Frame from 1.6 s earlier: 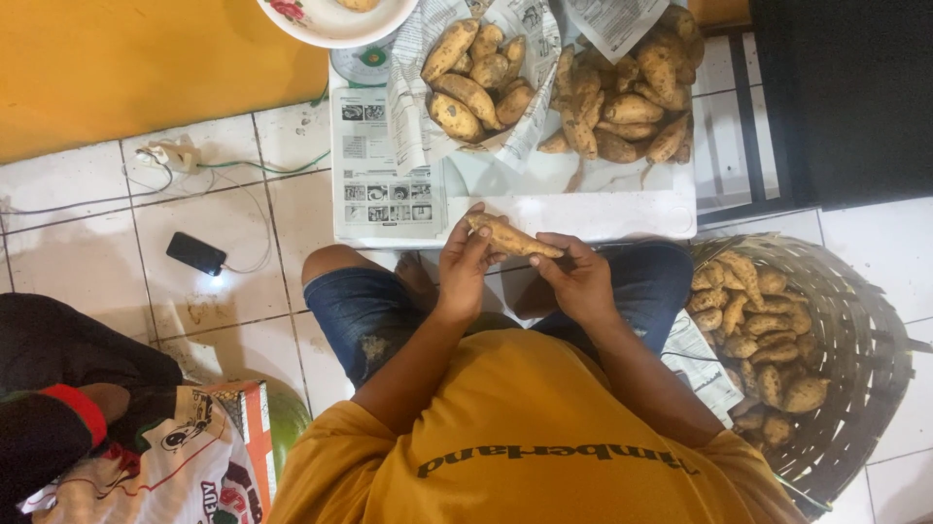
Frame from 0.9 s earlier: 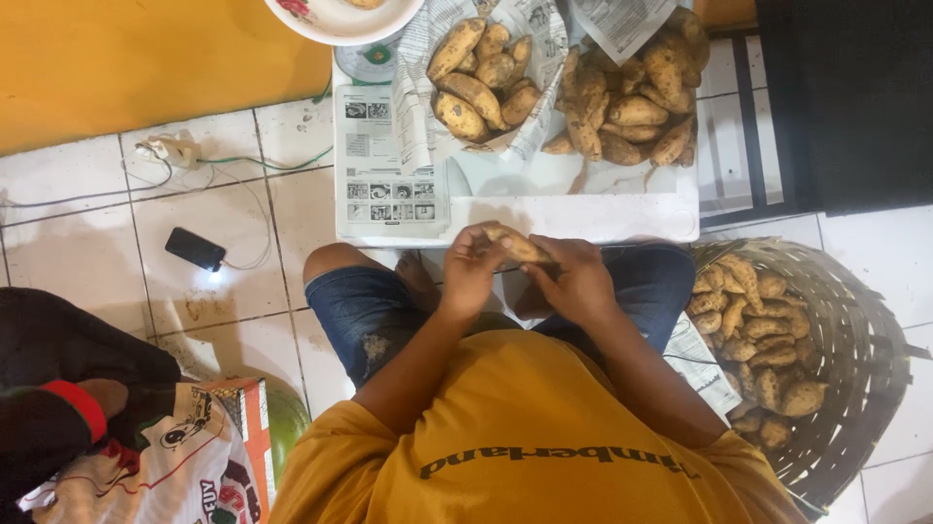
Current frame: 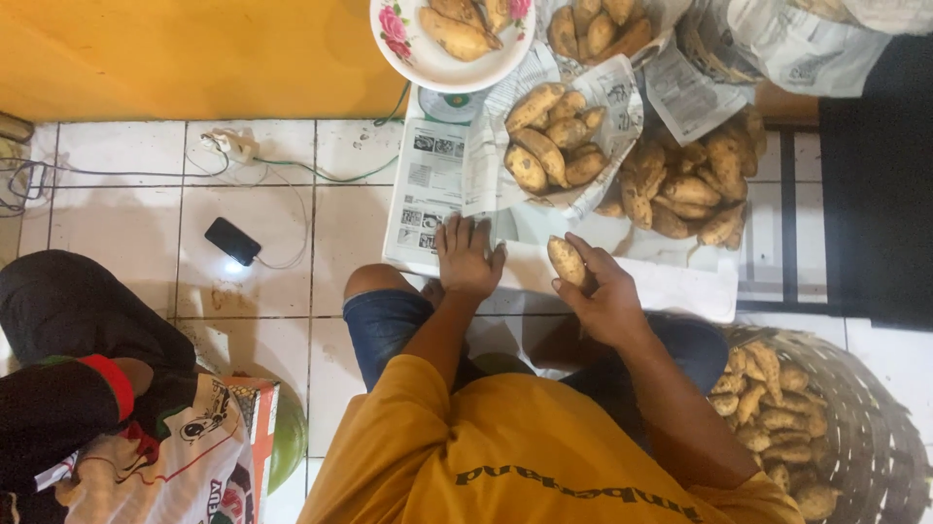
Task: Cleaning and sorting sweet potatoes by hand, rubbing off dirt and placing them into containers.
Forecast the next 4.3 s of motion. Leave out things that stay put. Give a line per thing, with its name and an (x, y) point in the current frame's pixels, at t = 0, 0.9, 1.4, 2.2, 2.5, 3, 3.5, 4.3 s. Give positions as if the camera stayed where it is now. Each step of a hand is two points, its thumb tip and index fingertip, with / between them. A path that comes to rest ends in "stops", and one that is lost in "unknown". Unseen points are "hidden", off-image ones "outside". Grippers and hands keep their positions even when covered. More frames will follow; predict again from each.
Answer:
tapered tan sweet potato: (567, 262) (443, 62) (428, 47) (445, 61) stops
plump pointed sweet potato: (722, 226) (722, 226) (722, 226) (722, 226) (722, 226) (721, 222) (707, 250) (560, 293)
left hand: (499, 246)/(486, 221) (501, 249)/(483, 221) (499, 248)/(482, 228) (499, 249)/(489, 217) (498, 251)/(488, 220) (498, 250)/(487, 220) (501, 253)/(485, 221) (559, 295)/(552, 267)
right hand: (560, 283)/(568, 234) (451, 87)/(449, 38) (438, 76)/(431, 29) (648, 256)/(648, 250) (720, 243)/(739, 242) (714, 227)/(732, 222) (722, 258)/(719, 254) (573, 320)/(580, 283)

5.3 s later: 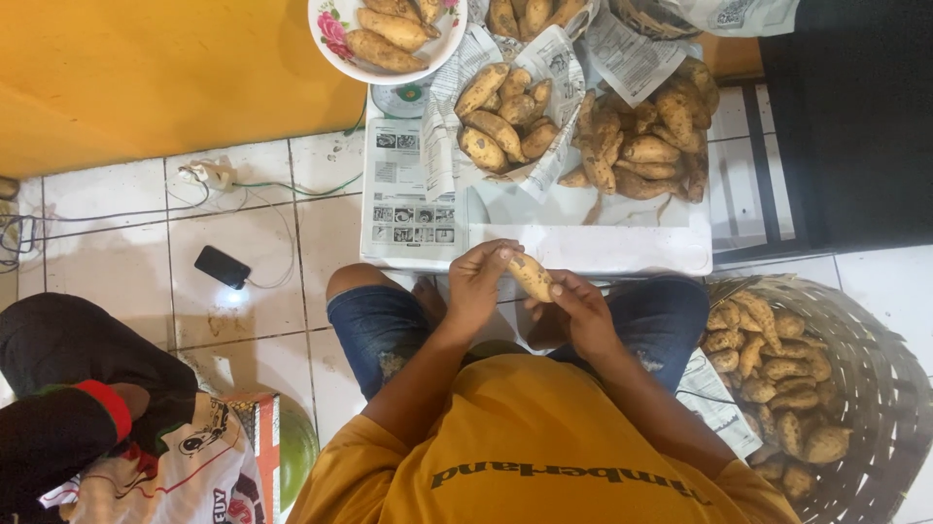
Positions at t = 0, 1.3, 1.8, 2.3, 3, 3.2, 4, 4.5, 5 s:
plump pointed sweet potato: (531, 275) (532, 274) (530, 280) (533, 271) (555, 281) (554, 283) (544, 280) (547, 279) (554, 272)
left hand: (505, 248)/(514, 239) (519, 256)/(521, 242) (509, 252)/(518, 242) (508, 247)/(509, 235) (555, 292)/(556, 274) (550, 289)/(558, 281) (533, 274)/(553, 279) (534, 271)/(546, 299) (543, 280)/(558, 276)
right hand: (554, 289)/(536, 276) (536, 295)/(536, 266) (548, 286)/(525, 287) (538, 294)/(540, 263) (574, 249)/(560, 248) (579, 250)/(566, 251) (555, 266)/(553, 248) (561, 263)/(553, 247) (555, 268)/(561, 240)

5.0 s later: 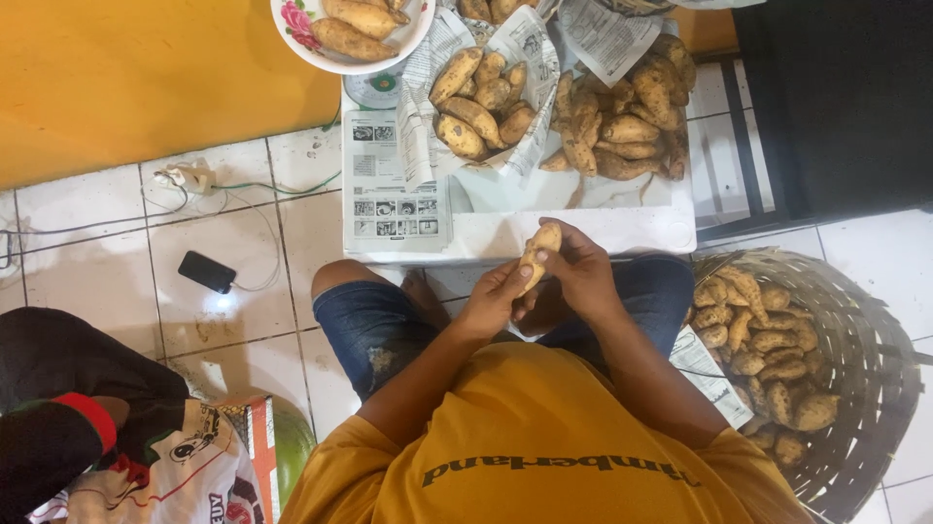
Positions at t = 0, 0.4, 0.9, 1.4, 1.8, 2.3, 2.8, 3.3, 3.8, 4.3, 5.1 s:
plump pointed sweet potato: (538, 256) (528, 253) (531, 257) (533, 259) (531, 269) (532, 269) (526, 265) (533, 258) (525, 259) (504, 242) (518, 245)
left hand: (528, 266)/(544, 260) (510, 257)/(527, 279) (514, 258)/(529, 291) (522, 262)/(529, 282) (516, 260)/(532, 292) (524, 261)/(534, 278) (513, 258)/(532, 281) (517, 257)/(525, 273) (532, 259)/(522, 246) (491, 235)/(492, 223) (504, 250)/(494, 233)
right hand: (540, 252)/(544, 224) (524, 276)/(532, 226) (546, 255)/(535, 236) (539, 259)/(539, 237) (551, 246)/(537, 231) (548, 243)/(539, 232) (524, 268)/(518, 238) (531, 264)/(538, 227) (520, 271)/(528, 238) (533, 266)/(535, 244) (554, 257)/(556, 237)

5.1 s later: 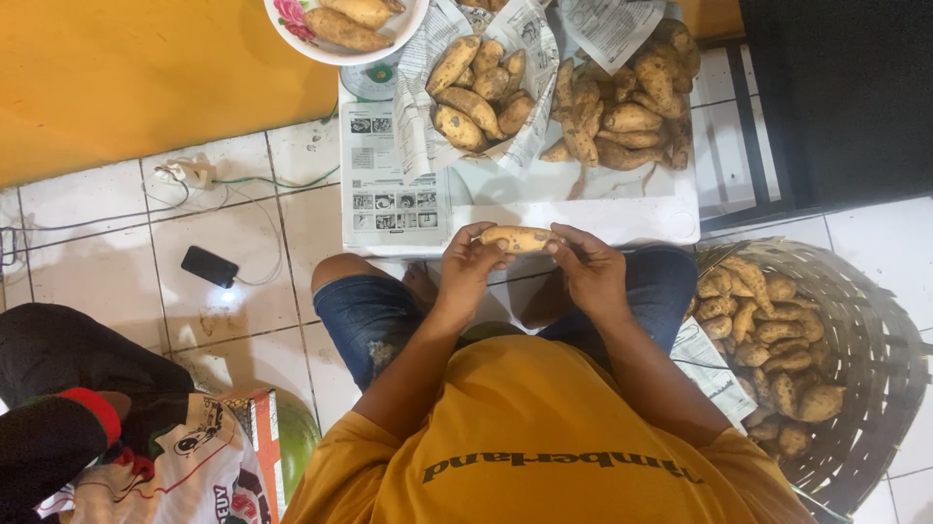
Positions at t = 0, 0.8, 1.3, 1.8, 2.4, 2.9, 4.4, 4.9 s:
plump pointed sweet potato: (518, 239) (524, 253) (531, 249) (540, 250) (538, 250) (536, 264) (534, 249) (540, 242)
left hand: (503, 243)/(494, 226) (533, 268)/(522, 242) (532, 263)/(530, 241) (524, 255)/(537, 252) (525, 259)/(537, 263) (530, 261)/(543, 264) (537, 249)/(525, 236) (504, 241)/(509, 233)
right hand: (554, 250)/(556, 230) (541, 246)/(549, 222) (558, 235)/(555, 225) (548, 240)/(552, 210) (531, 247)/(528, 237) (558, 231)/(548, 225) (520, 259)/(530, 235) (536, 257)/(550, 218)

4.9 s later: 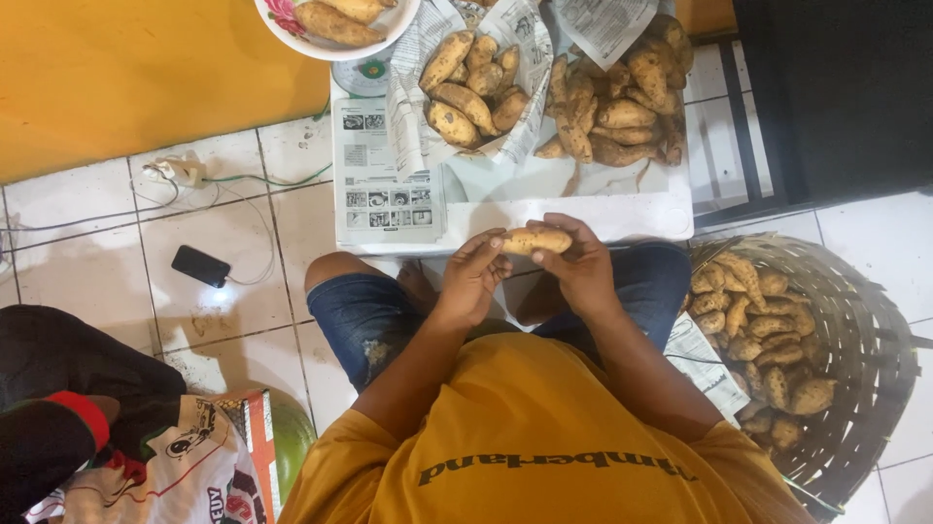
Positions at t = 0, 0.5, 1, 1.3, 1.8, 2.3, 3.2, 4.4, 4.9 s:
plump pointed sweet potato: (535, 240) (543, 234) (528, 243) (521, 247) (507, 237) (511, 247) (500, 186) outside outside
left hand: (499, 240)/(504, 232) (525, 261)/(518, 250) (514, 248)/(511, 230) (510, 242)/(502, 221) (490, 238)/(486, 214) (501, 245)/(493, 221) (468, 217)/(436, 185) (464, 212)/(434, 186) (458, 244)/(436, 192)
right hand: (531, 255)/(545, 216) (536, 236)/(536, 216) (519, 260)/(534, 226) (519, 267)/(530, 227) (535, 256)/(539, 234) (527, 266)/(532, 241) (503, 202)/(508, 180) outside (446, 233)/(439, 229)

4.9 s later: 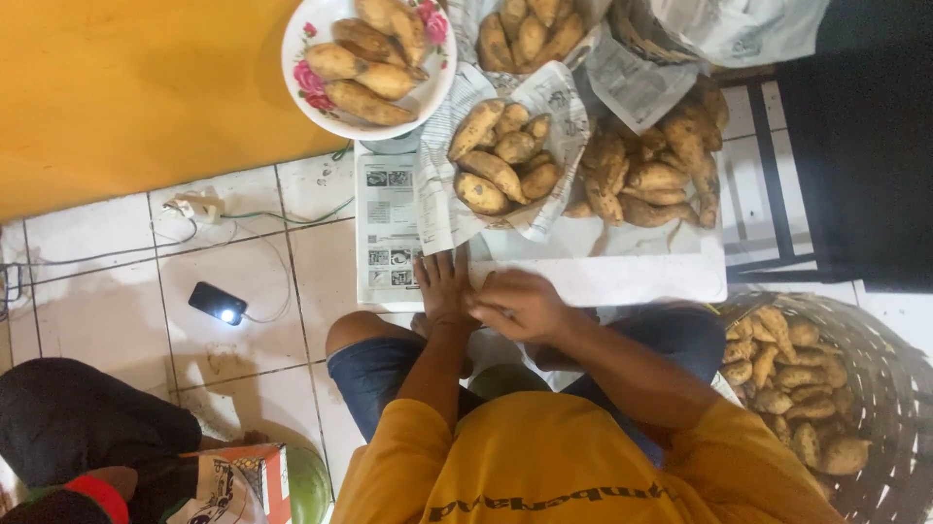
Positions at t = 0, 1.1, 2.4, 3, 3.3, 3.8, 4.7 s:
small speckled sweet potato: (605, 201) (605, 201) (547, 304) (532, 315) (536, 316) (552, 328) (540, 318)
left hand: (481, 300)/(459, 247) (491, 276)/(460, 239) (519, 314)/(506, 282) (520, 319)/(505, 297) (521, 326)/(517, 303) (548, 342)/(543, 321) (540, 339)/(532, 311)
right hand: (475, 313)/(468, 307) (592, 221)/(615, 192) (546, 324)/(554, 292) (540, 330)/(548, 294) (541, 325)/(546, 293) (555, 333)/(563, 308) (556, 298)/(549, 299)

